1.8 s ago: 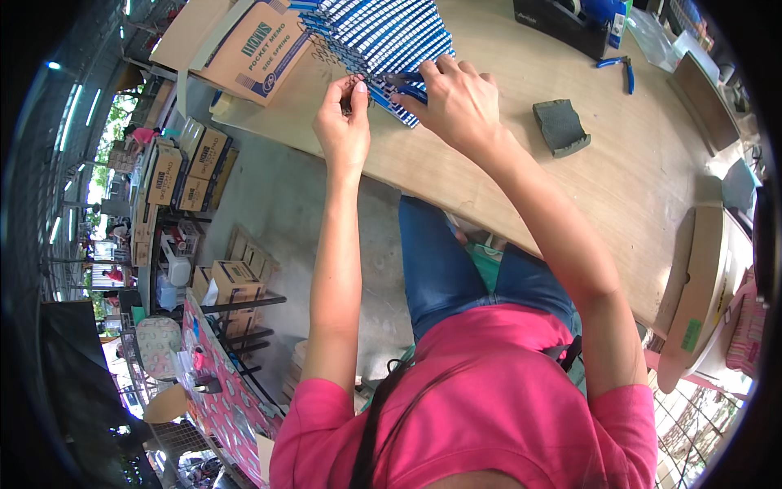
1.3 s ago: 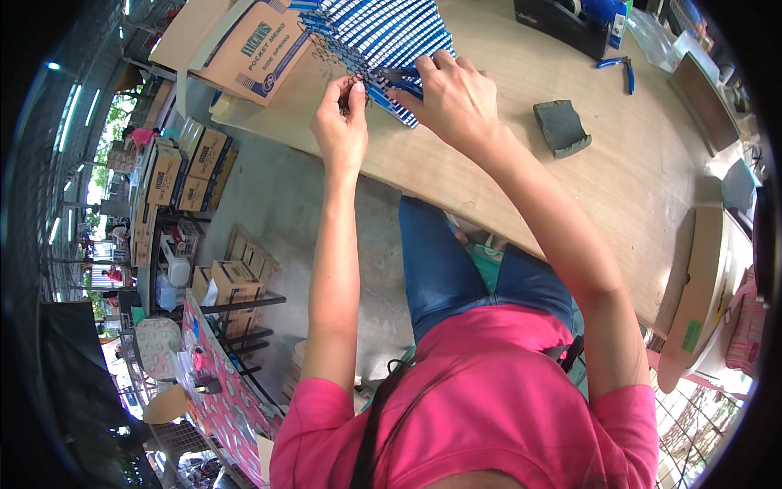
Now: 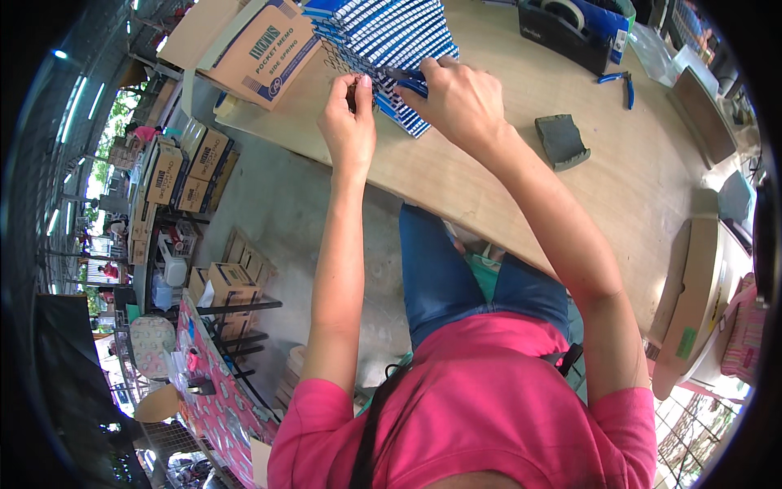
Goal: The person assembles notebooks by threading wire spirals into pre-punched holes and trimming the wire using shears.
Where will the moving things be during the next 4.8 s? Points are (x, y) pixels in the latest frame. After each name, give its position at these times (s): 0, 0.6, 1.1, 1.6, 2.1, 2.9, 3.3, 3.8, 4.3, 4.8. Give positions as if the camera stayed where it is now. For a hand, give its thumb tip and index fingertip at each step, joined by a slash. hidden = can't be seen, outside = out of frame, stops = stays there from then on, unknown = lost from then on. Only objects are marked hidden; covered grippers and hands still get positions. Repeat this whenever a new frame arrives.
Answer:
blue-handled wire cutters: (411, 79) (654, 117) (641, 82) (425, 71) (406, 71) (400, 65) (404, 63) (399, 62) (392, 62) (399, 50)
bunch of black wire offcuts: (352, 94) (544, 29) hidden hidden hidden hidden hidden hidden hidden hidden
bunch of black wire offcuts: hidden hidden hidden hidden (346, 73) (346, 73) (344, 75) (343, 66) (339, 65) (335, 57)
left hand: (367, 77)/(364, 81) (537, 12)/(542, 23) (563, 14)/(558, 6) (358, 70)/(343, 64) (362, 68)/(351, 64) (360, 70)/(351, 64) (358, 69)/(351, 61) (352, 63)/(345, 56) (349, 62)/(344, 54) (347, 50)/(343, 42)
right hand: (401, 96)/(434, 80) (675, 113)/(639, 89) (665, 77)/(625, 62) (424, 92)/(444, 56) (407, 91)/(430, 59) (401, 87)/(424, 52) (402, 82)/(430, 61) (397, 83)/(422, 55) (392, 85)/(418, 60) (397, 74)/(425, 45)

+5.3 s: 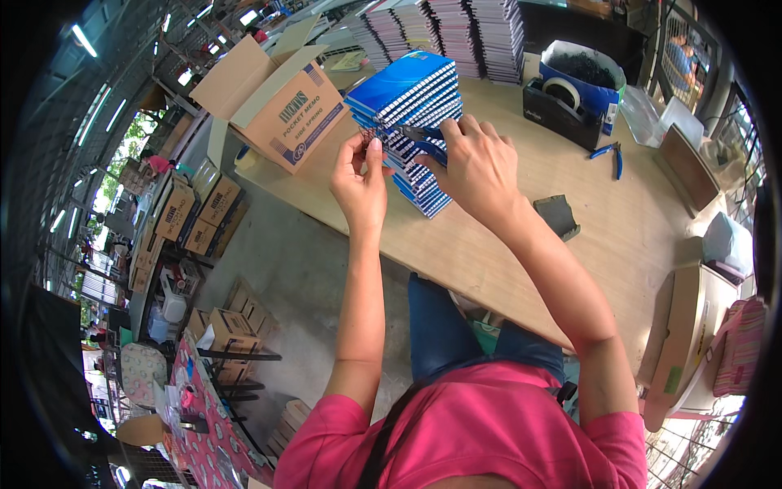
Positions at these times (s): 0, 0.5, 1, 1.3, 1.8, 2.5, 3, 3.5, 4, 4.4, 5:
blue-handled wire cutters: (430, 142) (424, 140) (422, 136) (419, 133) (419, 129) (629, 172) (612, 150) (421, 147) (416, 145) (417, 146) (417, 152)
bunch of black wire offcuts: (365, 147) (363, 140) (361, 141) (364, 136) (438, 123) (532, 117) hidden hidden hidden hidden hidden
left hand: (376, 139)/(376, 136) (375, 134)/(371, 126) (372, 133)/(368, 122) (375, 130)/(369, 117) unknown
right hand: (426, 159)/(449, 136) (423, 157)/(444, 136) (419, 154)/(442, 134) (419, 151)/(442, 130) (418, 149)/(440, 122) (650, 166)/(614, 141) (610, 154)/(605, 127) (419, 166)/(436, 130) (417, 153)/(427, 148) (413, 163)/(430, 133) (414, 169)/(433, 142)

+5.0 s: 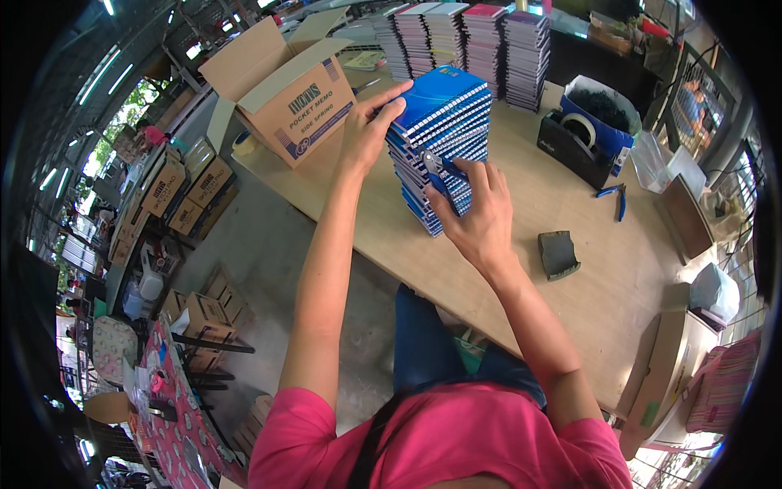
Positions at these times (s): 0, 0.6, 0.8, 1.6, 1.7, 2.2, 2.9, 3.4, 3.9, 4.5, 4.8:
blue-handled wire cutters: (441, 174) (439, 178) (443, 193) (442, 190) (438, 187) (437, 202) (433, 188) (431, 197) (430, 188) (432, 194) (440, 216)
right hand: (436, 191)/(459, 166) (433, 192)/(453, 174) (436, 183)/(441, 182) (434, 206)/(456, 182) (430, 205)/(453, 178) (435, 189)/(438, 199) (427, 206)/(446, 182) (423, 203)/(435, 196) (427, 204)/(449, 182) (427, 213)/(450, 189) (435, 197)/(436, 206)

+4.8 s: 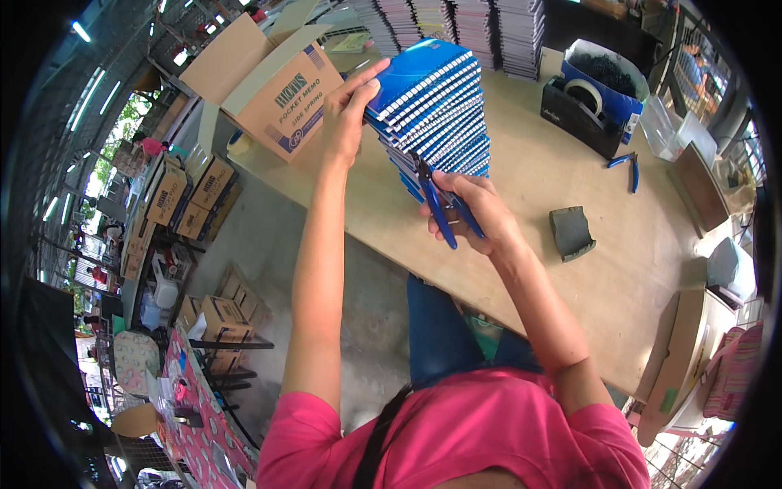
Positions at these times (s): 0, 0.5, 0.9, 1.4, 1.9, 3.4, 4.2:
blue-handled wire cutters: (441, 202) (445, 206) (448, 190) (449, 192) (444, 199) (450, 228) (464, 213)
right hand: (434, 182)/(437, 191) (441, 187)/(446, 195) (440, 205)/(463, 183) (440, 207)/(463, 184) (437, 212)/(458, 195) (444, 216)/(451, 213) (457, 227)/(474, 205)

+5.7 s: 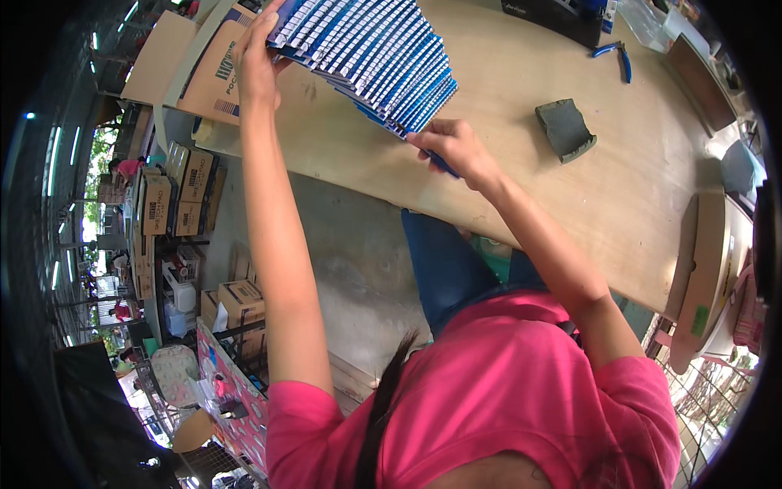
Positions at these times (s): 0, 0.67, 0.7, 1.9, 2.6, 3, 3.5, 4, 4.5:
blue-handled wire cutters: (433, 154) (423, 138) (423, 138) (428, 148) (425, 153) (430, 145) (423, 152) (433, 146) (426, 146)
right hand: (411, 141)/(424, 139) (422, 144)/(434, 130) (423, 145)/(436, 130) (429, 160)/(443, 141) (431, 164)/(442, 140) (431, 144)/(446, 143) (431, 158)/(439, 141) (435, 147)/(449, 133) (430, 143)/(444, 138)

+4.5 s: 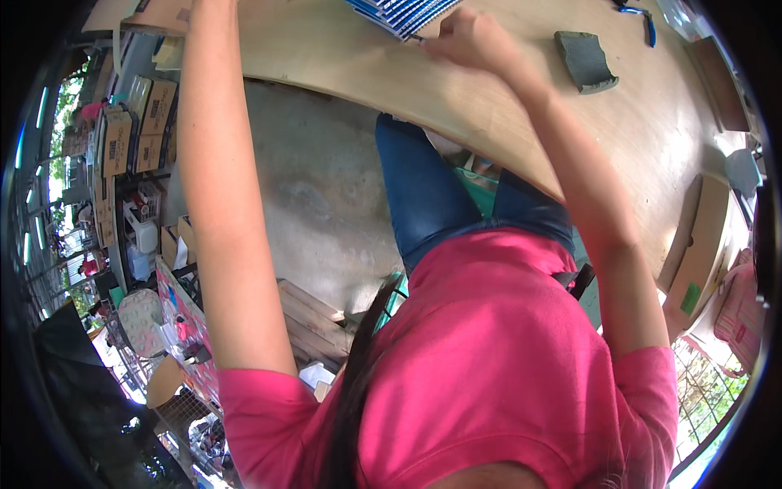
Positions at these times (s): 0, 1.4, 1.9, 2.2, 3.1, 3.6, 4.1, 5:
stack of blue spiral notebooks: (401, 12) outside outside outside outside outside outside outside
blue-handled wire cutters: (428, 42) (508, 75) (508, 75) (508, 75) (508, 75) (508, 75) (537, 61) (435, 40)
right hand: (430, 45)/(446, 43) outside outside outside outside outside (518, 90)/(532, 53) (432, 56)/(451, 33)

